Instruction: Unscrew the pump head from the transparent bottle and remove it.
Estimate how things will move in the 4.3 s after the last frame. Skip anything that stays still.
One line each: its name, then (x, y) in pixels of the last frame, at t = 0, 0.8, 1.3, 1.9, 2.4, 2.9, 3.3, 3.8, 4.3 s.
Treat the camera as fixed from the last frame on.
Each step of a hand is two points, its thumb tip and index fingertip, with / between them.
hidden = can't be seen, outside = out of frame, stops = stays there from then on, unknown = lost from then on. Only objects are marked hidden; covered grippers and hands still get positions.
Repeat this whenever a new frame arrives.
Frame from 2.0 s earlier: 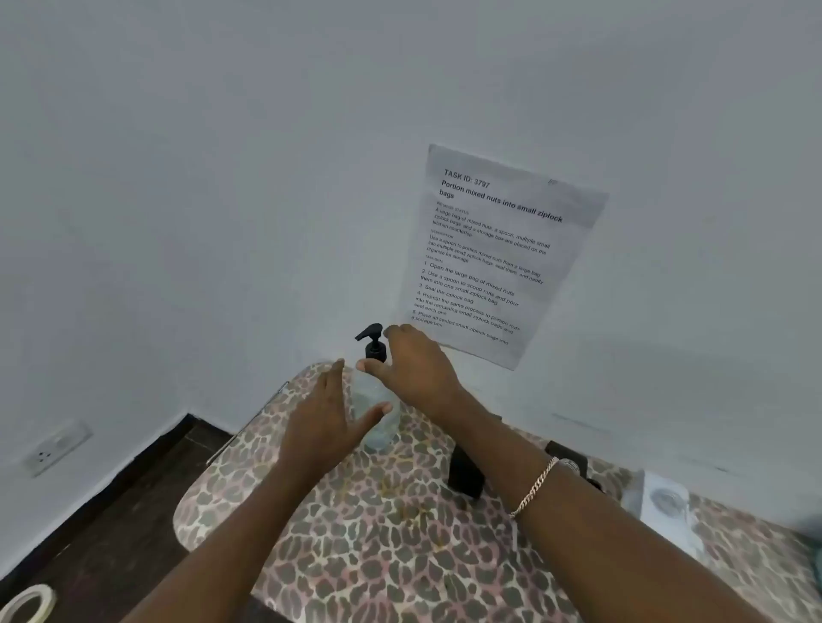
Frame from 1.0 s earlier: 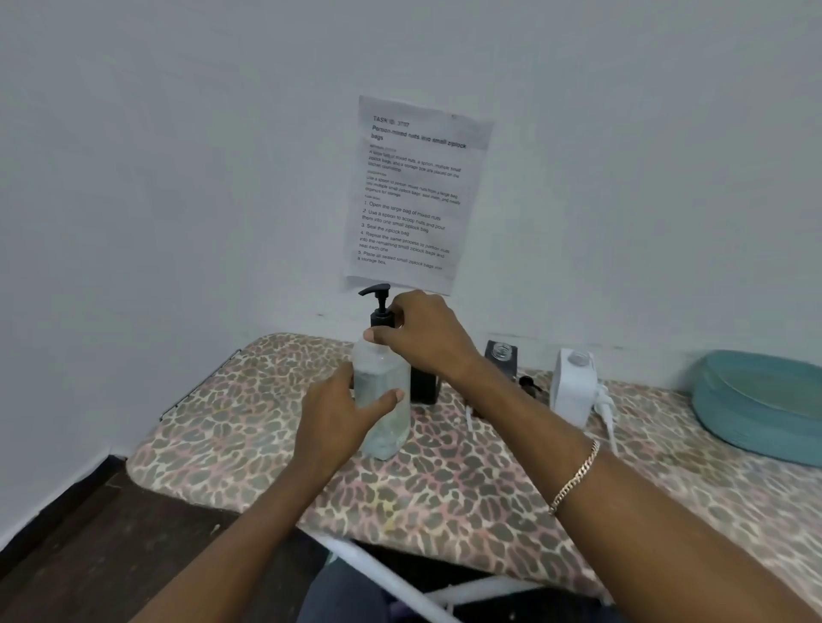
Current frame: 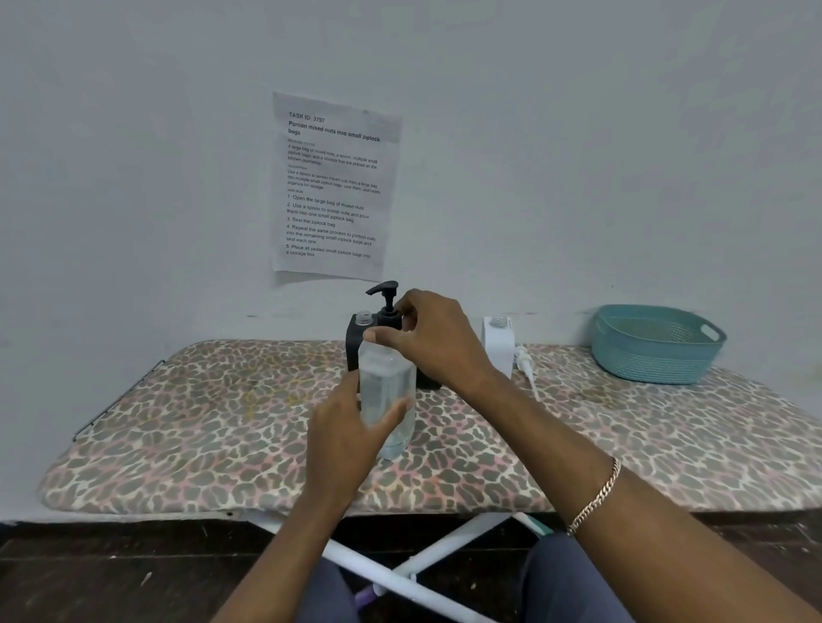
left hand: (409, 395)/(376, 371) (405, 398)/(379, 376) (405, 398)/(379, 375) (406, 398)/(378, 381) (407, 399)/(380, 384) (407, 398)/(381, 388) (407, 399)/(378, 379) (406, 398)/(378, 387) (405, 399)/(379, 380)
right hand: (367, 328)/(396, 321) (378, 324)/(387, 325) (363, 329)/(391, 308) (362, 326)/(406, 310) (394, 319)/(382, 297) (376, 322)/(401, 312) (396, 317)/(396, 293) (391, 319)/(392, 308) (369, 327)/(395, 307)

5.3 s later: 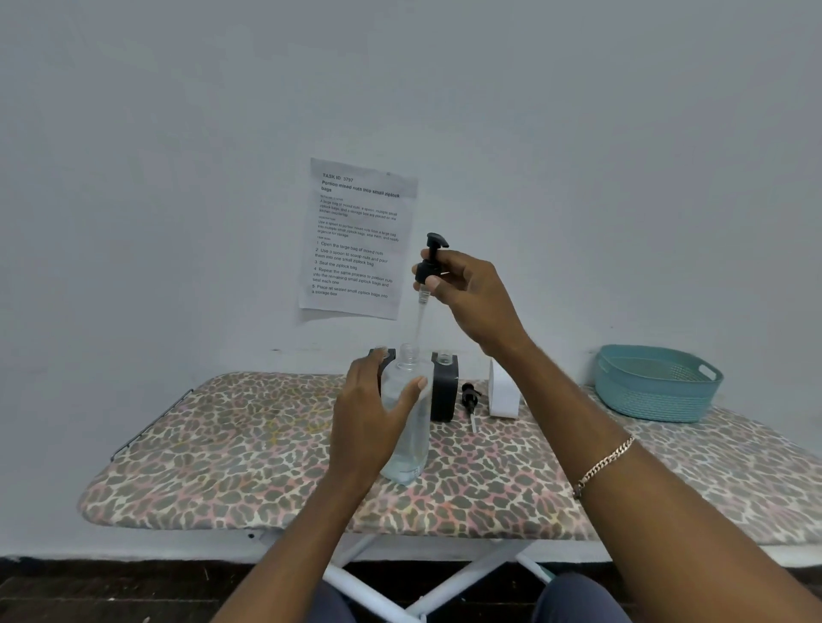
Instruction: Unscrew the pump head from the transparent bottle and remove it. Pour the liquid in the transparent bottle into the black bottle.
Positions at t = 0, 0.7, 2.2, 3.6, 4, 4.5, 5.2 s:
transparent bottle: (406, 416) (405, 411) (405, 411) (405, 411) (406, 413) (404, 412) (329, 409)
black pump head with long tube: (429, 270) (430, 129) (276, 387) hidden (294, 403) stops
left hand: (421, 377)/(385, 346) (409, 280)/(406, 282) (269, 458)/(265, 466) (337, 401)/(313, 395) (434, 410)/(381, 372) (428, 405)/(386, 378) (352, 401)/(312, 382)
right hand: (432, 284)/(423, 259) (440, 142)/(423, 113) (282, 391)/(291, 388) (286, 324)/(308, 316) (423, 304)/(423, 294) (437, 378)/(416, 379) (384, 381)/(399, 383)

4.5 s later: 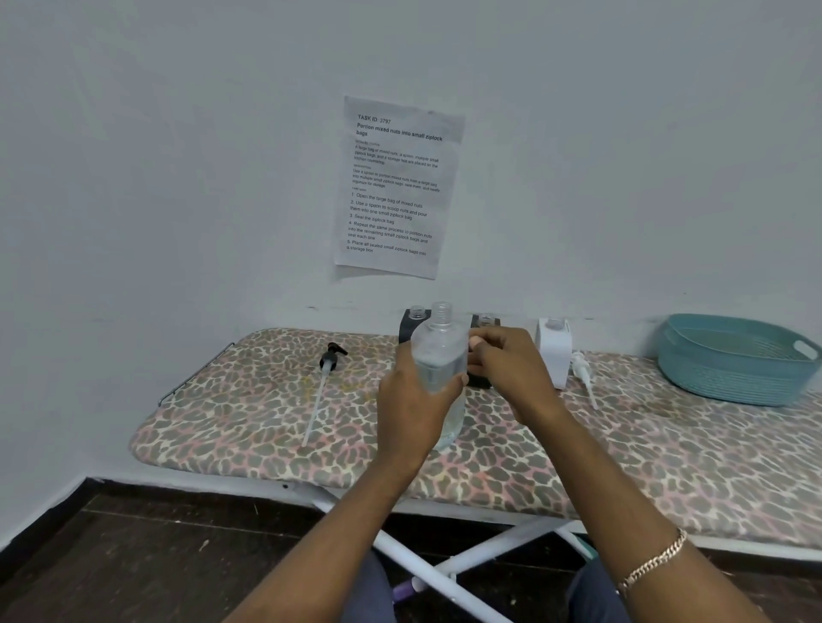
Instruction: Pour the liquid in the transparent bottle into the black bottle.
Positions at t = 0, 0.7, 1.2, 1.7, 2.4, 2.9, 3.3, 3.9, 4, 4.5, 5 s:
transparent bottle: (439, 376) (360, 370) (359, 370) (361, 369) (377, 367) (418, 377) (432, 383) (437, 392) (434, 391) (427, 388) (424, 385)
black bottle: (411, 334) (411, 334) (413, 342) (414, 333) (521, 389) (539, 419) (536, 423) (528, 426) stops
left hand: (466, 370)/(421, 340) (383, 362)/(343, 341) (386, 369)/(338, 348) (386, 370)/(345, 349) (403, 371)/(360, 343) (442, 388)/(410, 345) (451, 402)/(428, 354) (452, 423)/(441, 367) (449, 424)/(440, 366) (435, 416)/(438, 362) (424, 410)/(439, 359)
right hand: (477, 342)/(453, 342) (419, 343)/(435, 346) (387, 334)/(432, 325) (397, 333)/(418, 337) (507, 387)/(520, 378) (525, 419)/(542, 398) (516, 435)/(548, 406) (511, 442)/(533, 408) (510, 442)/(533, 409) (505, 447)/(528, 419) (504, 448)/(527, 417)

